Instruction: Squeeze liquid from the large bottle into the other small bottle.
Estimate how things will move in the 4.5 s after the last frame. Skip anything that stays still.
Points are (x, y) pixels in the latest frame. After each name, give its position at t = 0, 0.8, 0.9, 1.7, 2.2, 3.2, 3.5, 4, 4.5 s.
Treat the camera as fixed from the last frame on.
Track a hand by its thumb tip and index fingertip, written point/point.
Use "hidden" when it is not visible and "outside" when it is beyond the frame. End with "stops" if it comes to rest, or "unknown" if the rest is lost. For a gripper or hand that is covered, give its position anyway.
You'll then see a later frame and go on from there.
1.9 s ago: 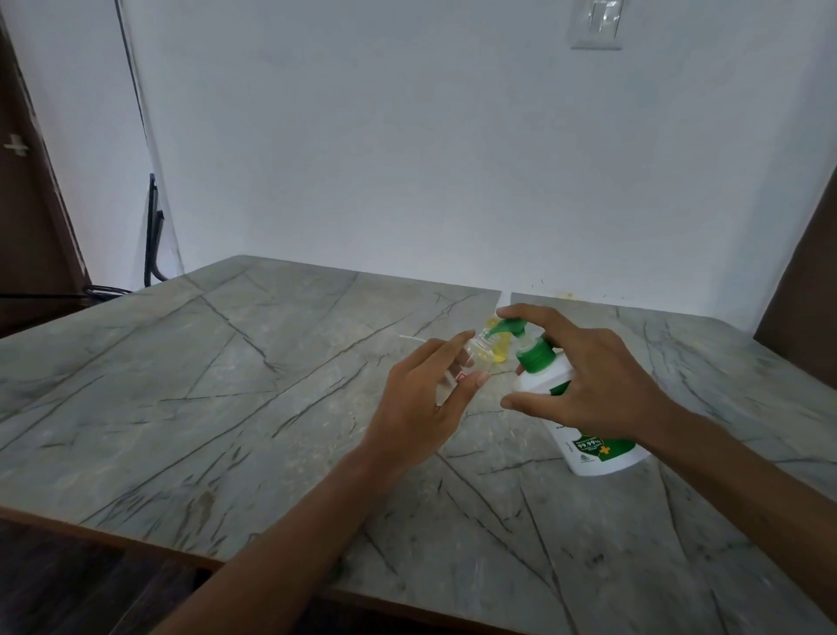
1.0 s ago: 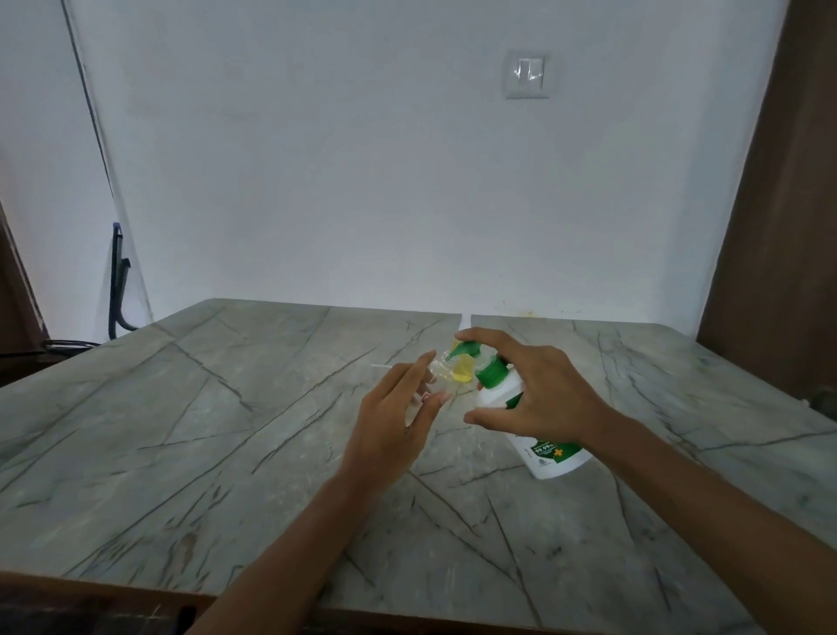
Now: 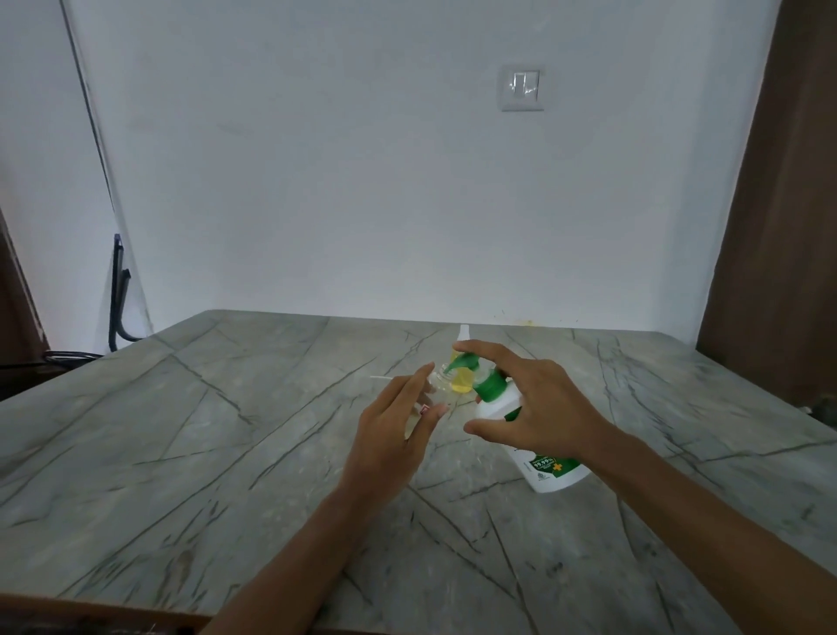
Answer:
right hand: (461, 426)/(456, 344) (455, 432)/(452, 353) (456, 431)/(454, 341) (457, 432)/(455, 358) (456, 430)/(454, 357) (458, 432)/(455, 356) (461, 431)/(463, 366) (455, 431)/(452, 348) (462, 432)/(464, 367)

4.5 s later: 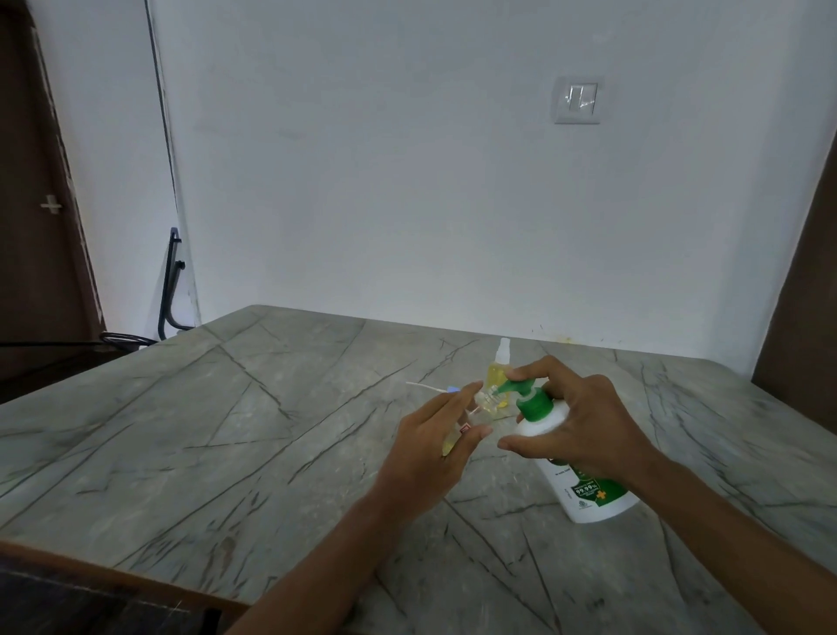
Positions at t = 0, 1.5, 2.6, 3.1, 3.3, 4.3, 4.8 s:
right hand: (505, 450)/(511, 384) (502, 451)/(502, 366) (499, 452)/(499, 370) (504, 449)/(509, 387) (497, 452)/(501, 376) (500, 449)/(513, 386) (503, 447)/(505, 364)

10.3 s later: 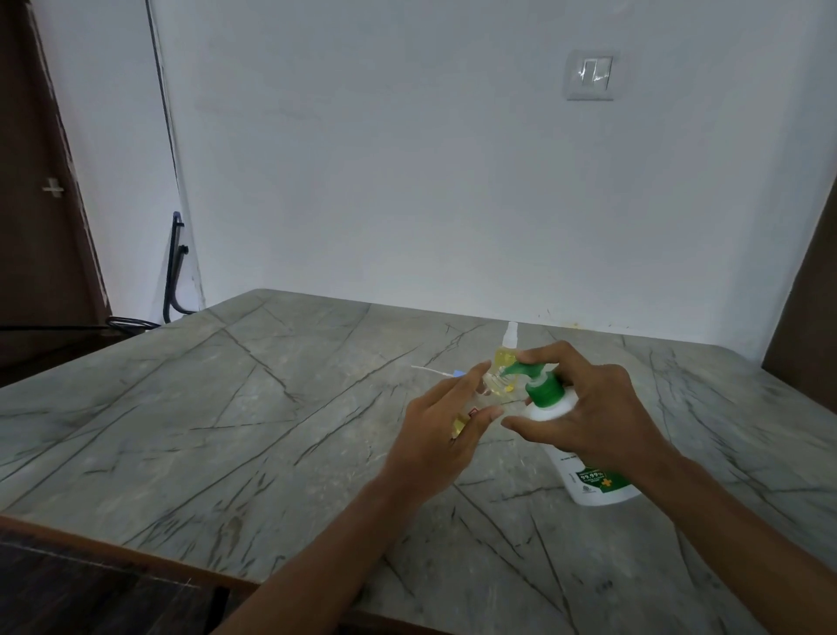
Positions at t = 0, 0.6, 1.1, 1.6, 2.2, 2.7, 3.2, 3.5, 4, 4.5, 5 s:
left hand: (497, 404)/(486, 357) (493, 398)/(481, 351) (496, 400)/(485, 357) (494, 397)/(482, 353) (493, 398)/(480, 354) (492, 394)/(482, 351) (486, 393)/(479, 353) (492, 399)/(483, 358) (486, 391)/(479, 350) (491, 400)/(482, 358) (488, 393)/(478, 351)
right hand: (506, 429)/(517, 358) (501, 431)/(508, 347) (505, 431)/(516, 353) (505, 430)/(512, 343) (499, 430)/(509, 349) (504, 429)/(509, 348) (499, 425)/(506, 354) (508, 424)/(518, 367) (500, 425)/(505, 349) (506, 425)/(515, 365) (499, 426)/(503, 343)

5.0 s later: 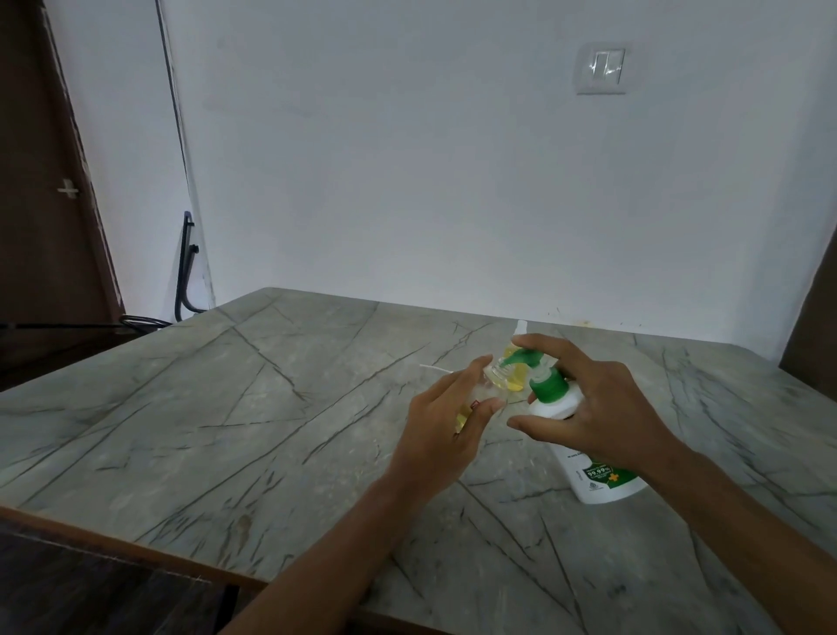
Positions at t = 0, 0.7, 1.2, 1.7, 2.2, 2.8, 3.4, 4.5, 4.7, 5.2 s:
right hand: (509, 427)/(513, 342) (514, 425)/(524, 357) (507, 427)/(516, 346) (511, 422)/(526, 361) (511, 428)/(517, 346) (511, 425)/(521, 357) (510, 427)/(514, 346) (512, 428)/(516, 344) (509, 428)/(516, 353) (508, 426)/(519, 356)

